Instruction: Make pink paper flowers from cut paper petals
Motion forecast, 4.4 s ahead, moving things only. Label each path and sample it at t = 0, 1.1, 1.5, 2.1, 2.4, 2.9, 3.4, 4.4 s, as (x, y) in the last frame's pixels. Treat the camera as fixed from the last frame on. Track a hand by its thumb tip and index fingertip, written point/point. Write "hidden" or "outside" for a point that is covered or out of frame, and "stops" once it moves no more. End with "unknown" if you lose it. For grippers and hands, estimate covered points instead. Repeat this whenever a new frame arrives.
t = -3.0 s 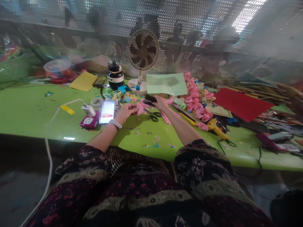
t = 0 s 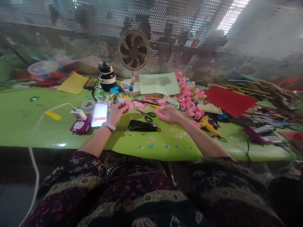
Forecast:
black stapler: (143, 126) (143, 126) (157, 127) (178, 119) (173, 119) (180, 119) stops
stack of pink paper petals: (129, 105) (130, 105) (131, 105) (133, 107) (137, 110) (141, 112) (144, 124) (141, 117)
pink paper sheet: (162, 114) (164, 108) stops
left hand: (131, 105)/(127, 104) (132, 106)/(128, 105) (132, 107)/(129, 105) (134, 108)/(132, 107) (138, 112)/(136, 110) (141, 112)/(138, 108) (142, 122)/(140, 123) (142, 119)/(138, 119)
right hand: (160, 119)/(158, 111) (153, 119)/(151, 116) (161, 127)/(157, 124) (179, 122)/(177, 115) (164, 116)/(164, 109) (138, 111)/(141, 116) (144, 127)/(149, 127) (141, 117)/(144, 119)

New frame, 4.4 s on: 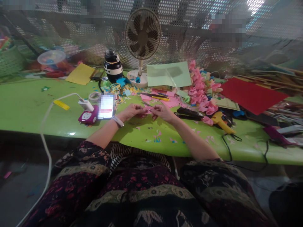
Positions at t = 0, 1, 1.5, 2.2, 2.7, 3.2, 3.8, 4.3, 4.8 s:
black stapler: (190, 114) (190, 114) (190, 114) (176, 118) (160, 113) (159, 115) stops
stack of pink paper petals: (148, 110) (148, 109) (148, 110) (143, 111) (144, 111) (145, 110) (149, 117) stops
left hand: (148, 112)/(145, 112) (148, 112)/(145, 111) (147, 112)/(144, 111) (142, 113)/(140, 111) (142, 113)/(140, 111) (145, 111)/(142, 110) (150, 117)/(147, 117) stops
right hand: (148, 110)/(151, 113) (149, 110)/(151, 112) (149, 112)/(149, 112) (174, 120)/(173, 116) (161, 115)/(159, 111) (160, 117)/(156, 111) (159, 117)/(154, 111) (158, 119)/(155, 112) (145, 94)/(146, 99)

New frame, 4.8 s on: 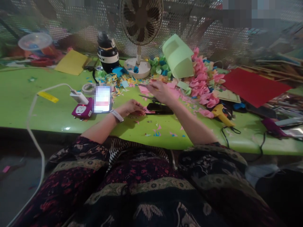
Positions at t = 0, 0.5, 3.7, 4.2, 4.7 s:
left hand: (148, 110)/(145, 111) (149, 112)/(145, 110) (163, 101)/(158, 106) (163, 102)/(158, 106) (144, 86)/(147, 85)
right hand: (144, 85)/(145, 91) (136, 95)/(140, 93) unknown

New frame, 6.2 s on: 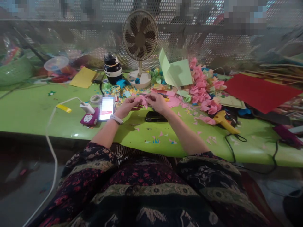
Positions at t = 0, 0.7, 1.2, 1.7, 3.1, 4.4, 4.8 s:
left hand: (142, 100)/(141, 101) (142, 100)/(140, 101) (142, 99)/(140, 101) (141, 99)/(141, 101) (143, 101)/(142, 103) (145, 109)/(143, 108) (144, 103)/(142, 101)
right hand: (144, 100)/(143, 99) (142, 102)/(142, 101) (143, 102)/(143, 102) (143, 103)/(142, 102) (143, 104)/(143, 105) (144, 107)/(144, 106) (142, 103)/(144, 103)

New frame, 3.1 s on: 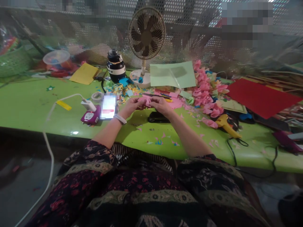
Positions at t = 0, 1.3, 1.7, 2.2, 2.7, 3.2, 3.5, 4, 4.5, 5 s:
left hand: (147, 102)/(145, 104) (149, 109)/(146, 109) (148, 103)/(146, 101) (146, 104)/(148, 94) (146, 106)/(150, 97) (144, 104)/(150, 97) (145, 102)/(149, 96) (144, 101)/(146, 99) (144, 100)/(145, 99) (143, 96)/(144, 99)
right hand: (147, 104)/(146, 105) (148, 107)/(148, 106) (146, 103)/(147, 103) (146, 102)/(148, 100) (149, 102)/(149, 101) (149, 102)/(151, 99) (150, 101)/(149, 100) (149, 101)/(148, 99) stops

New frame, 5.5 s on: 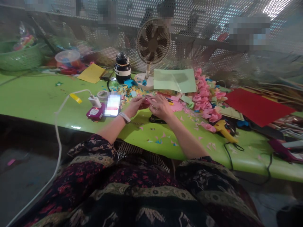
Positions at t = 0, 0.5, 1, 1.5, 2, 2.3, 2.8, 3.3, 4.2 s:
left hand: (148, 96)/(147, 101) (147, 95)/(146, 98) (149, 100)/(148, 96) (148, 102)/(148, 99) (143, 95)/(144, 93) (144, 95)/(145, 94) (148, 101)/(149, 98) (147, 103)/(148, 103) (148, 99)/(148, 99)
right hand: (150, 105)/(145, 101) (151, 102)/(145, 96) (152, 99)/(149, 101) (150, 101)/(148, 101) (155, 99)/(152, 99) (153, 100)/(151, 101) (152, 101)/(149, 102) (149, 102)/(148, 104) (155, 98)/(154, 97)

